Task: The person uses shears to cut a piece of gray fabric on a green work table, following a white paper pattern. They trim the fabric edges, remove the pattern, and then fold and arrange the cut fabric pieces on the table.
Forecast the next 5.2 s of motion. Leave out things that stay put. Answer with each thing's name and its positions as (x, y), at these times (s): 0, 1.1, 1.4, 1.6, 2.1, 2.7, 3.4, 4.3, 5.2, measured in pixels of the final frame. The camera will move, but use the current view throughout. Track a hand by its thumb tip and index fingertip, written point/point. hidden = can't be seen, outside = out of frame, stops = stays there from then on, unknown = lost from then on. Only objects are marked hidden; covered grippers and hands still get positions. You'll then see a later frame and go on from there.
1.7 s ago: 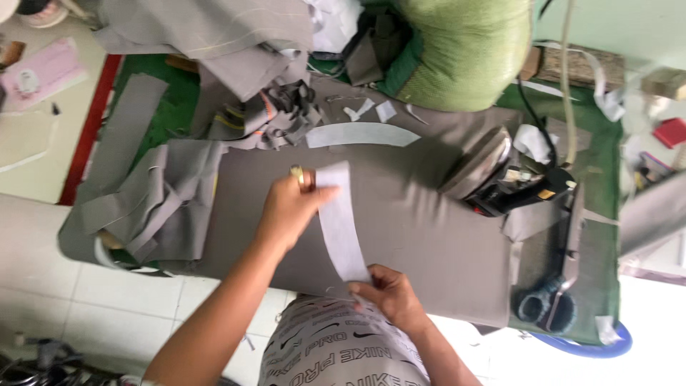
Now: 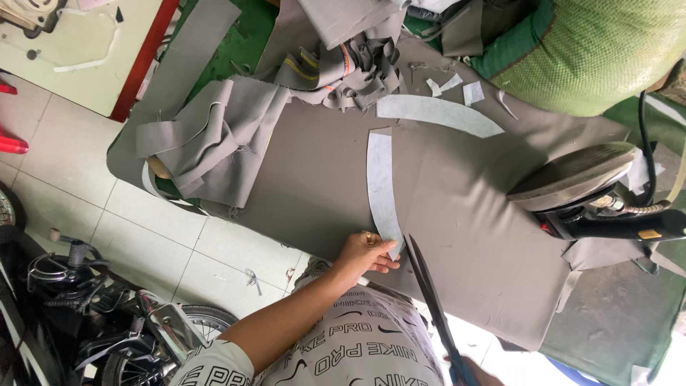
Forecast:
large shears with blue handles: hidden (422, 300) (421, 302) (426, 296) (418, 298) (409, 286) (398, 273) (391, 252) (388, 238)
left hand: (397, 247)/(386, 253) (400, 249)/(388, 255) (399, 249)/(388, 255) (399, 250)/(388, 254) (400, 250)/(389, 256) (401, 253)/(391, 260) (397, 255)/(388, 269) (394, 256)/(378, 265) (395, 261)/(380, 268)

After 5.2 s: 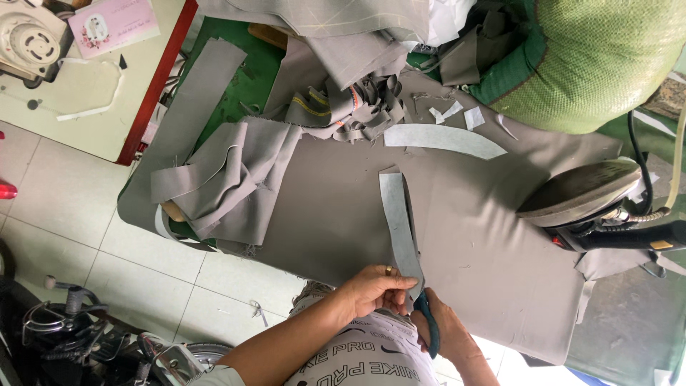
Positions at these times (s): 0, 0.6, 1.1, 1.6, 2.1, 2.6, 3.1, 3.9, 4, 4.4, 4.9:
curved gray fabric strip with white backing: (398, 228) (395, 238) (411, 255) (411, 255) (392, 239) (389, 233) (392, 230) (333, 213) stops
large shears with blue handles: (417, 268) (470, 296) (628, 340) (639, 306) (646, 312) stops
left hand: (416, 287)/(403, 295) (395, 299)/(387, 306) outside outside (388, 274)/(370, 254) (374, 254)/(367, 242) (387, 247)/(384, 243) (330, 219)/(320, 204) stops
right hand: (421, 320)/(416, 319) (460, 355)/(459, 335) (585, 352)/(583, 380) (580, 317)/(609, 319) (404, 270)/(410, 237) (422, 232)/(449, 205) (513, 355)/(562, 345) (479, 277)/(519, 270) (517, 358)/(522, 363) (388, 291)/(415, 258) unknown

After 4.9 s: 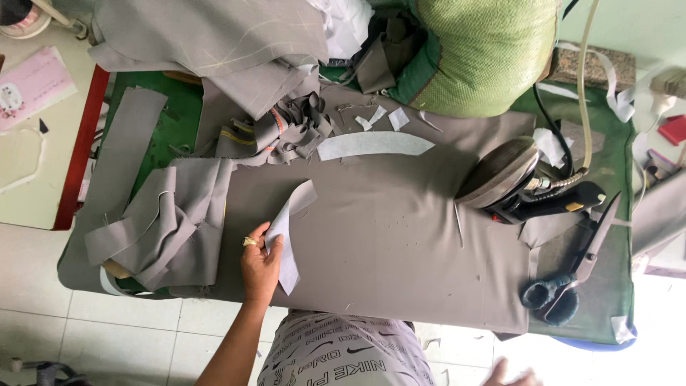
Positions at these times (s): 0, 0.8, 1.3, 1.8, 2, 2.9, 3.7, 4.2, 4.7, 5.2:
curved gray fabric strip with white backing: (283, 232) (356, 266) (418, 272) (387, 251) (377, 253) (377, 258) (377, 256) (378, 255) (366, 258) (362, 258)
large shears with blue handles: (584, 266) (584, 266) (584, 266) (584, 266) (584, 266) (584, 266) (584, 267) (578, 279) (507, 301) (432, 325)
left hand: (280, 242)/(270, 229) (354, 285)/(366, 243) (372, 307)/(380, 260) (332, 258)/(326, 242) (324, 253)/(319, 239) (325, 257)/(320, 249) (326, 276)/(322, 272) (363, 267)/(364, 251) (417, 295)/(415, 250) (417, 295)/(416, 250)

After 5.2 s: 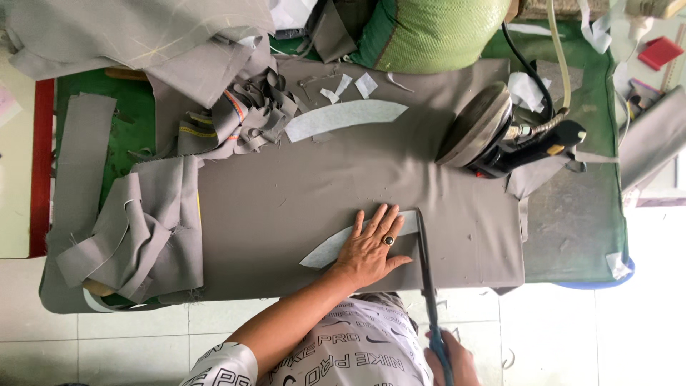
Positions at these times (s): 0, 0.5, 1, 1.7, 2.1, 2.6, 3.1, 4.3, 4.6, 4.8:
curved gray fabric strip with white backing: (349, 237) (355, 233) (360, 231) (361, 224) (387, 222) (433, 213) (486, 211) (348, 241) (344, 236) (345, 233)
curved gray fabric strip with white backing: (345, 114) (345, 114) (345, 114) (345, 114) (351, 110) (323, 144) (356, 268) (346, 275) (345, 242) (345, 242)
large shears with blue handles: (429, 292) (561, 243) (567, 226) (577, 201) stops
left hand: (410, 264)/(403, 220) (385, 248)/(383, 230) (319, 282)/(322, 268) (314, 204)/(308, 194) (316, 142)/(315, 133) (323, 150)/(321, 126) (357, 254)/(359, 252) (309, 267)/(308, 280) (301, 248)/(292, 249) (306, 249)/(288, 241)
right hand: (429, 353)/(428, 341) (527, 267)/(533, 282) unknown

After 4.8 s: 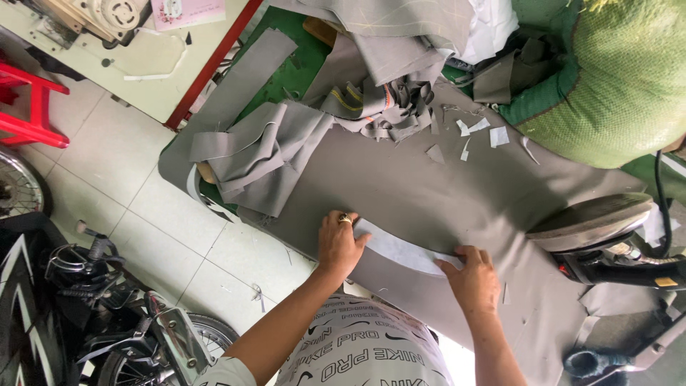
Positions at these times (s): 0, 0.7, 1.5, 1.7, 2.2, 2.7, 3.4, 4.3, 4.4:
curved gray fabric strip with white backing: (409, 246) (406, 253) (406, 260) (405, 260) (403, 258) (401, 254) stops
left hand: (367, 240)/(357, 225) (366, 242)/(358, 219) (361, 239)/(356, 236) (361, 240)/(356, 237) (359, 240)/(355, 237) (357, 238)/(352, 235) (356, 231)/(352, 231) stops
right hand: (440, 270)/(459, 259) (446, 286)/(455, 274) (456, 282)/(459, 279) (454, 282)/(459, 279) (453, 283)/(458, 280) (451, 284)/(457, 279) stops

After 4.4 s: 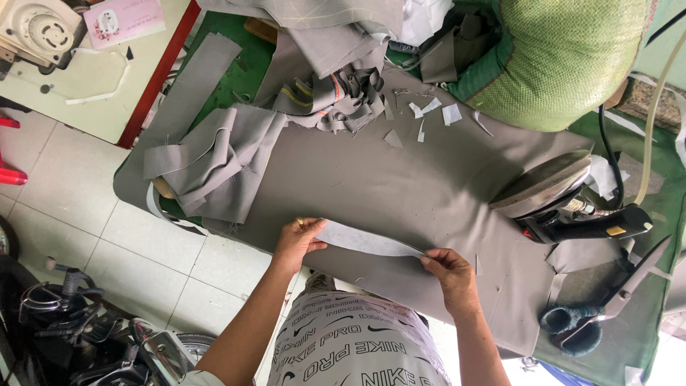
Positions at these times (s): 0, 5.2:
curved gray fabric strip with white backing: (371, 240) (402, 245)
curved gray fabric strip with white backing: (371, 243) (401, 246)
left hand: (326, 226)/(323, 228) (320, 28)/outside

